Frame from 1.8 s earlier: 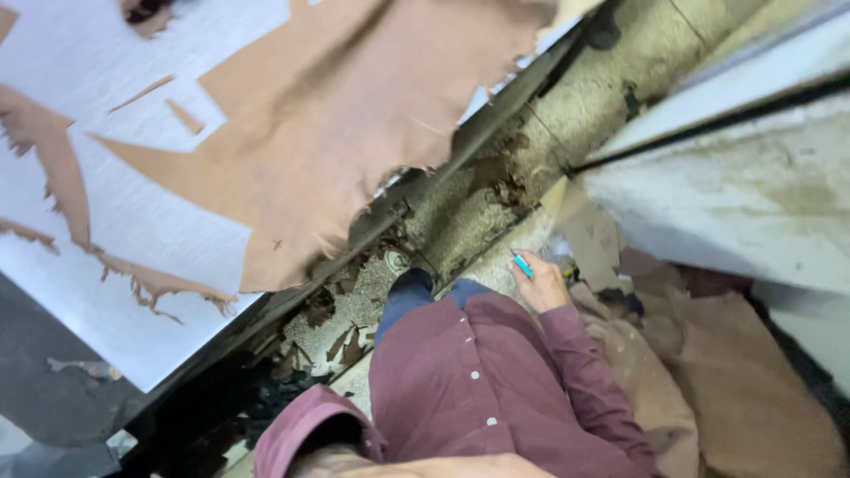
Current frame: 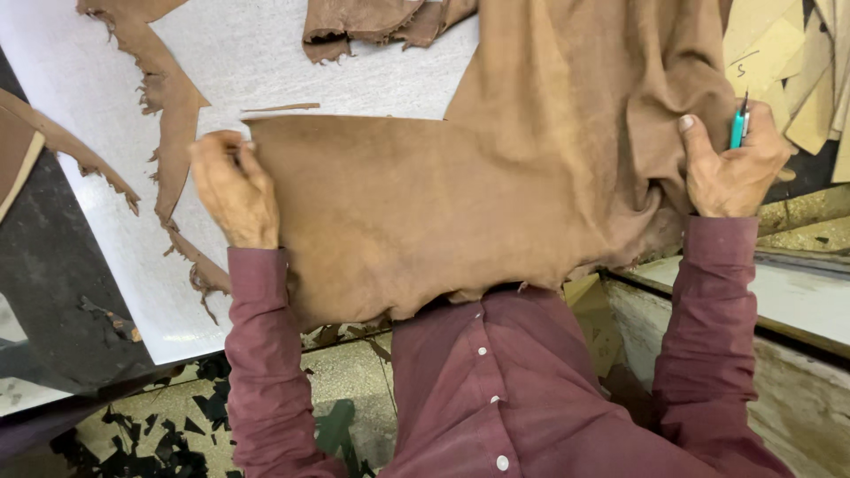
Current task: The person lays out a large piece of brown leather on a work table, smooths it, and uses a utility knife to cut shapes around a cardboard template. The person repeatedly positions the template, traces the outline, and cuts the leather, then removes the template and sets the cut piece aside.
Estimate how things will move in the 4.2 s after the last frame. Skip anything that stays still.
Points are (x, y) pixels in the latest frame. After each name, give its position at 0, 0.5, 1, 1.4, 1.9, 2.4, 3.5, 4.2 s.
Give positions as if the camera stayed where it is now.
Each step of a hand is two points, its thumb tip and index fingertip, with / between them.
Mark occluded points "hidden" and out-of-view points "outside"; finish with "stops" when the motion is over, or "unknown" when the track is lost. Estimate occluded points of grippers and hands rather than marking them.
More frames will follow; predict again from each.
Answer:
teal utility knife: (738, 126) (677, 133) (615, 139) (569, 144) (461, 86) outside (517, 234) (531, 226)
large brown leather hide: (518, 173) (555, 160) (571, 162) (567, 168) (558, 173) (559, 145) (551, 165) (516, 165)
thin brown leather sliver: (284, 108) (284, 108) (284, 108) (284, 108) (284, 108) (284, 108) (266, 77) hidden
left hand: (264, 136)/(247, 130) (437, 222)/(372, 152) (507, 227)/(477, 149) (352, 209)/(300, 167) (388, 256)/(332, 210) (532, 250)/(495, 175) (270, 62)/(256, 49) (276, 213)/(267, 220)
right hand: (688, 126)/(717, 125) (820, 83)/(838, 82) unknown

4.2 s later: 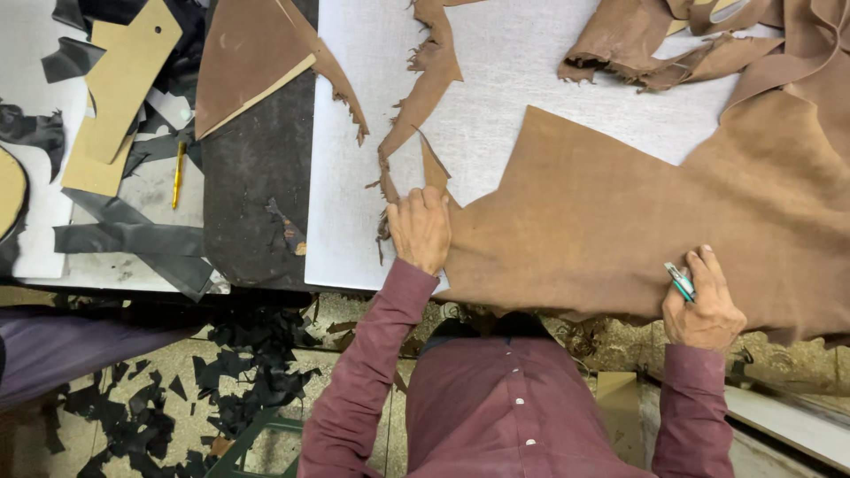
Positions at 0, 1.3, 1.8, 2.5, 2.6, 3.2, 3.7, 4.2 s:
teal utility knife: (681, 283) outside outside (741, 321) (728, 326) (674, 304) (689, 293) (690, 327)
large brown leather hide: (677, 226) (611, 236) (630, 186) (637, 186) (637, 186) (637, 186) (627, 190) (618, 215)
brown leather offcut with long ragged strip: (432, 80) (432, 80) (432, 80) (432, 80) (432, 80) (356, 67) (389, 81) (389, 81)
left hand: (446, 194)/(435, 197) (639, 152)/(623, 127) (645, 117)/(647, 57) (520, 263)/(499, 198) (490, 240)/(479, 192) (307, 107)/(295, 105) (390, 250)/(345, 230) (362, 286)/(352, 290)
right hand: (690, 266)/(691, 254) (849, 179)/outside outside (733, 305)/(762, 289) (706, 301)/(729, 286) (671, 283)/(694, 266) (685, 282)/(696, 268) (686, 316)/(694, 297)

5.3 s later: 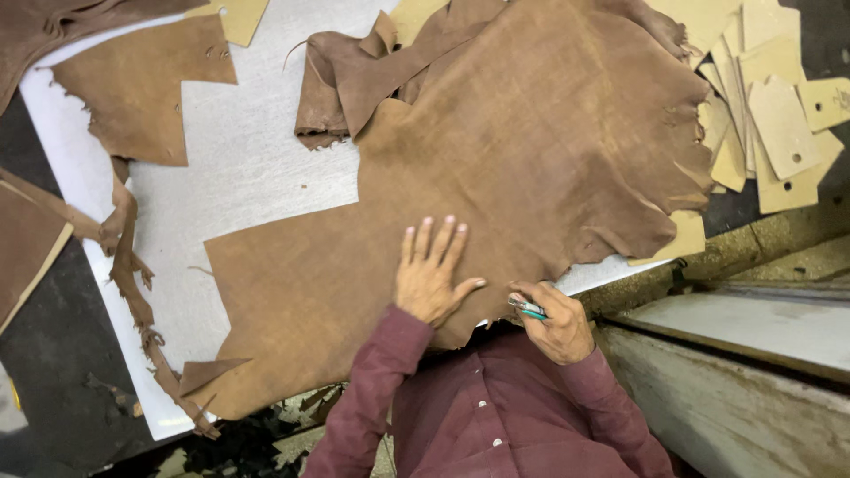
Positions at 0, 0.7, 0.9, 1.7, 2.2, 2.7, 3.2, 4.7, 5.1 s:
teal utility knife: (529, 309) (465, 293) (471, 290) (477, 288) (469, 290) (545, 256) (517, 259) (526, 242) (502, 235)
large brown leather hide: (478, 186) (480, 201) (481, 206) (483, 195) stops
left hand: (477, 280)/(450, 224) (271, 271)/(262, 275) (327, 308)/(323, 306) (176, 282)/(163, 283) (276, 407)/(270, 410) (508, 261)/(466, 212) (456, 376)/(437, 367) (85, 319)/(87, 307) (85, 330)/(74, 318)
right hand: (518, 301)/(516, 284) (444, 293)/(454, 286) (450, 288)/(460, 282) (454, 284)/(468, 280) (448, 293)/(458, 289) (519, 258)/(515, 265) (495, 269)/(508, 266) (507, 245)/(526, 246) (478, 235)/(499, 244)

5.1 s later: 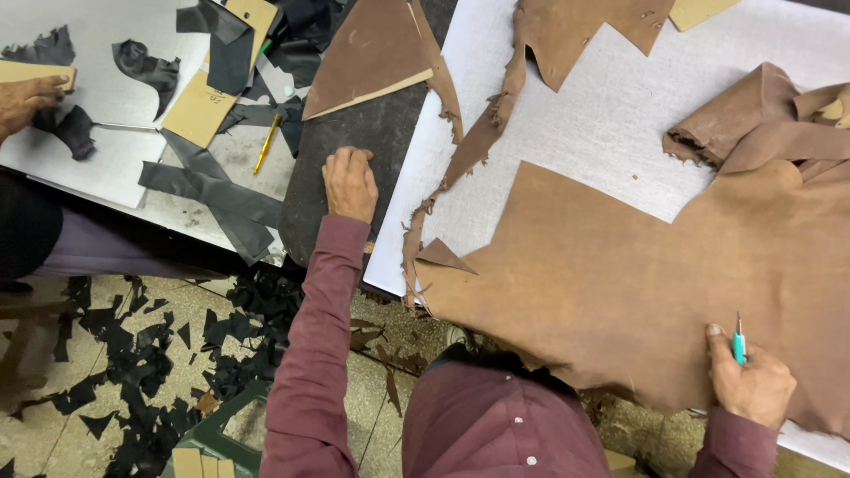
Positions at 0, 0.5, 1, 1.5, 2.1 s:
teal utility knife: (738, 344) (760, 343) (762, 328) (761, 338) (733, 339)
left hand: (366, 156)/(371, 143) (378, 150)/(361, 120) (382, 146)/(362, 121) (415, 161)/(350, 111) (591, 293)/(574, 213)
right hand: (714, 327)/(720, 348) (727, 327)/(721, 350) (709, 281)/(705, 307) (726, 325)/(719, 347) (709, 327)/(699, 343)

